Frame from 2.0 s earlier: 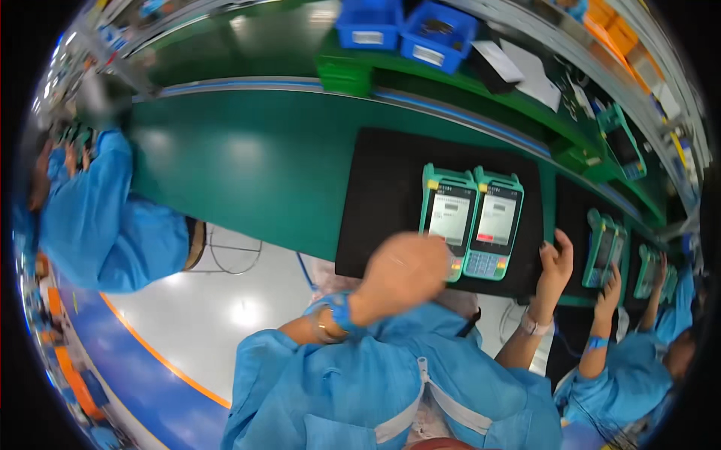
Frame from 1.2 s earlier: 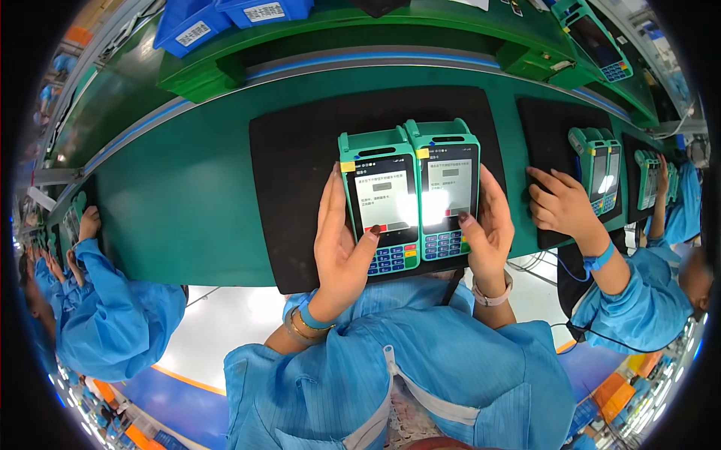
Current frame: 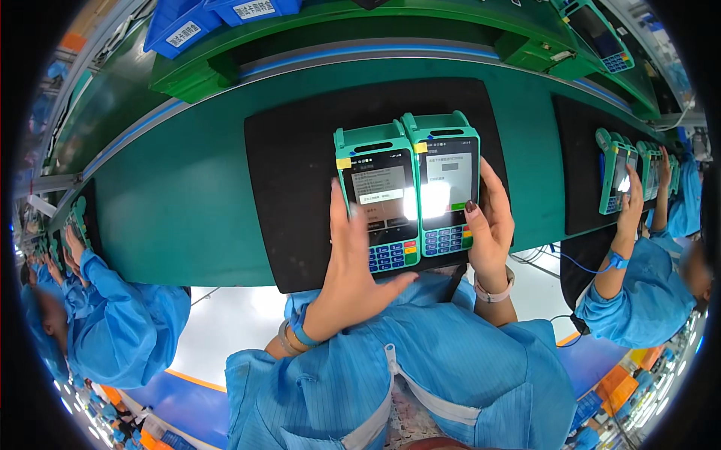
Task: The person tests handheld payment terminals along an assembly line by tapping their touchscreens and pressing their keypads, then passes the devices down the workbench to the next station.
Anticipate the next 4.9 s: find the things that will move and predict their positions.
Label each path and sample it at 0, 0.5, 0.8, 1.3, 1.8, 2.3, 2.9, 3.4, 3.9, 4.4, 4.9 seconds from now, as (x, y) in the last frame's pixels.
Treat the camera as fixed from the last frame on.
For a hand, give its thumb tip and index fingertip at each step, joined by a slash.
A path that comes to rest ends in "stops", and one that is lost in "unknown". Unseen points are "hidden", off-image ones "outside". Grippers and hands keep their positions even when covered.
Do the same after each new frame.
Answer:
green payment terminal: (380, 199) (376, 187) (381, 189) (382, 187) (509, 169) stops
green payment terminal: (446, 187) (443, 185) (447, 187) (446, 185) (552, 172) stops
black foam mat: (374, 182) (374, 182) (374, 182) (374, 182) (374, 182) (374, 182) (374, 182) (374, 182) (421, 170) (485, 152) (475, 152)
left hand: (409, 270)/(361, 194) (395, 241)/(337, 165) (402, 238)/(347, 163) (401, 229)/(358, 164) (383, 237)/(374, 216) (395, 241)/(377, 227) (404, 231)/(390, 216) (266, 211)/(254, 190) (342, 209)/(331, 173) (412, 207)/(410, 183) (422, 207)/(416, 179)
right hand: (467, 207)/(480, 160) (466, 215)/(474, 161) (472, 229)/(474, 173) (465, 221)/(472, 171) (446, 224)/(450, 191) (471, 209)/(478, 170) (460, 215)/(466, 177) (467, 207)/(483, 161) (473, 263)/(467, 229) (414, 258)/(404, 248) (411, 220)/(416, 221)

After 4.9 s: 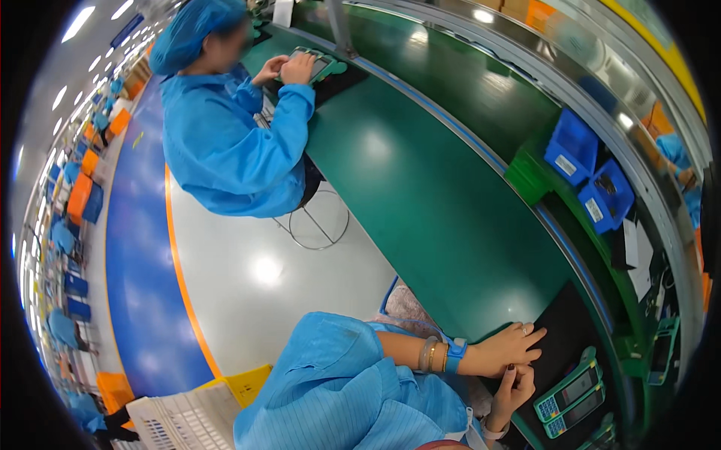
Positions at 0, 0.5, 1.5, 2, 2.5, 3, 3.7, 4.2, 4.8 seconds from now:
left hand: (517, 367)/(532, 351) (528, 360)/(532, 349) (520, 360)/(528, 349) (503, 369)/(526, 349) (491, 375)/(515, 355) (494, 373)/(515, 357) (488, 371)/(514, 353) (492, 373)/(516, 357) (499, 376)/(517, 361)
right hand: (514, 367)/(511, 370) (528, 355)/(522, 364) (527, 355)/(517, 364) (511, 365)/(502, 375) (502, 373)/(501, 375) (503, 372)/(502, 373) (500, 371)/(501, 372) (502, 373)/(503, 375) (512, 371)/(511, 376)

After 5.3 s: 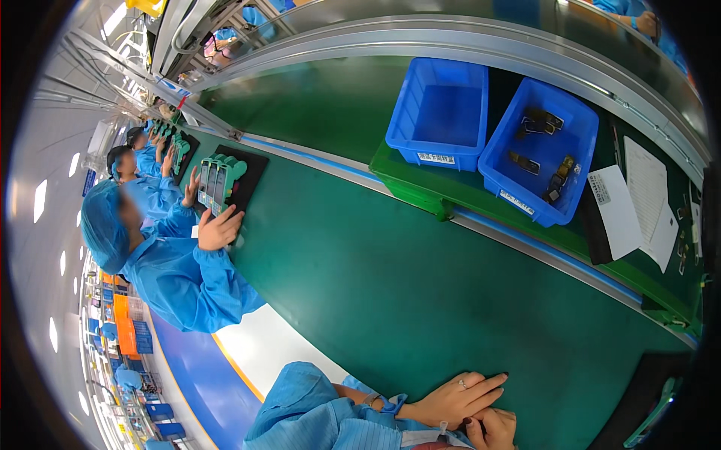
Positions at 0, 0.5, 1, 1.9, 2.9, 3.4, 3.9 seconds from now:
black foam mat: (234, 186) (234, 186) (234, 186) (316, 247) (477, 353) stops
green payment terminal: (207, 180) (207, 180) (207, 180) (227, 278) (426, 377) (433, 361) (433, 361)
green payment terminal: (215, 183) (215, 183) (215, 183) (264, 273) (485, 377) stops
green payment terminal: (225, 187) (225, 187) (225, 187) (289, 290) (519, 409) (528, 400) (528, 400)
left hand: (476, 411)/(497, 389) (477, 405)/(499, 385) (351, 300)/(336, 283) (352, 319)/(348, 310) (416, 365)/(418, 321) stops
right hand: (469, 419)/(472, 418) (472, 409)/(477, 415) (487, 391)/(483, 391) (487, 379)/(491, 369) (525, 417)/(558, 396) (446, 405)/(468, 391) (448, 414)/(473, 402)

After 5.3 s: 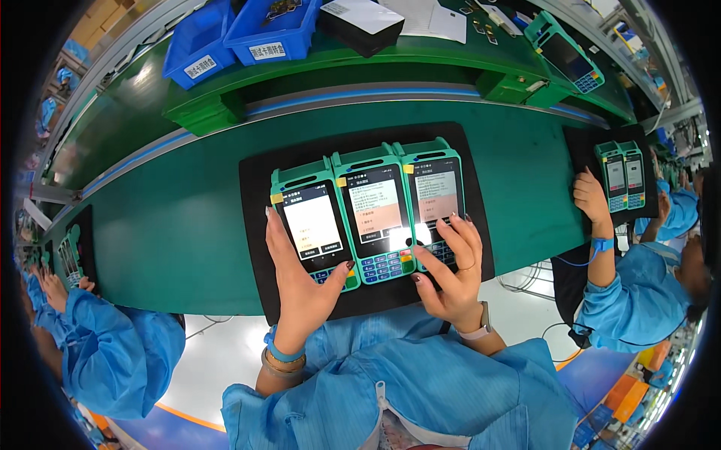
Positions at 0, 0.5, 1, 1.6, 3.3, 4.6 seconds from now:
left hand: (344, 266)/(268, 210) (332, 266)/(263, 212) (312, 272)/(289, 245) (317, 278)/(302, 252) (239, 269)/(213, 247) (477, 230)/(502, 207)
right hand: (420, 274)/(419, 252) (452, 265)/(459, 239) (460, 263)/(458, 241) (386, 248)/(393, 217) (480, 218)/(495, 192) (531, 242)/(539, 226)

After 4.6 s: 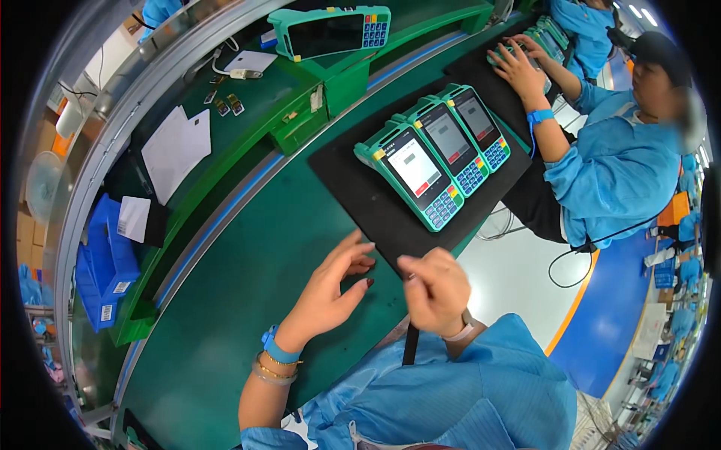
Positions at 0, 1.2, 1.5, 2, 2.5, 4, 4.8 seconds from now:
green payment terminal: (331, 33) (331, 33) (343, 31) (353, 28) (348, 26) (367, 26) (367, 25)
left hand: (363, 283)/(372, 245) (252, 337)/(249, 322) (255, 332)/(254, 320) (258, 336)/(258, 323) stops
right hand: (413, 273)/(404, 259) (251, 242)/(221, 233) (382, 23)/outside (392, 18)/(381, 4) (368, 20)/(364, 4) (390, 29)/(369, 8) (390, 28)/(369, 7)

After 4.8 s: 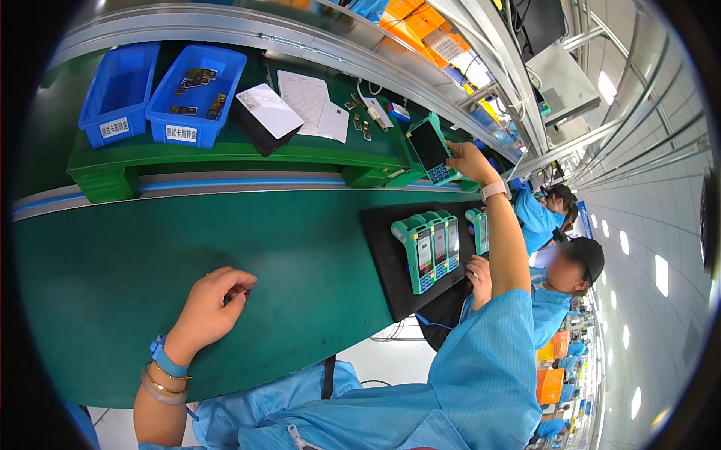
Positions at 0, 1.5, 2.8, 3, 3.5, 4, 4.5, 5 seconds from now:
right hand: (446, 165)/(444, 142) (446, 163)/(444, 142) (450, 255)/(454, 235) (449, 251)/(455, 230) (453, 179)/(448, 134) (450, 175)/(446, 129) (453, 163)/(445, 130) (454, 161)/(446, 130)

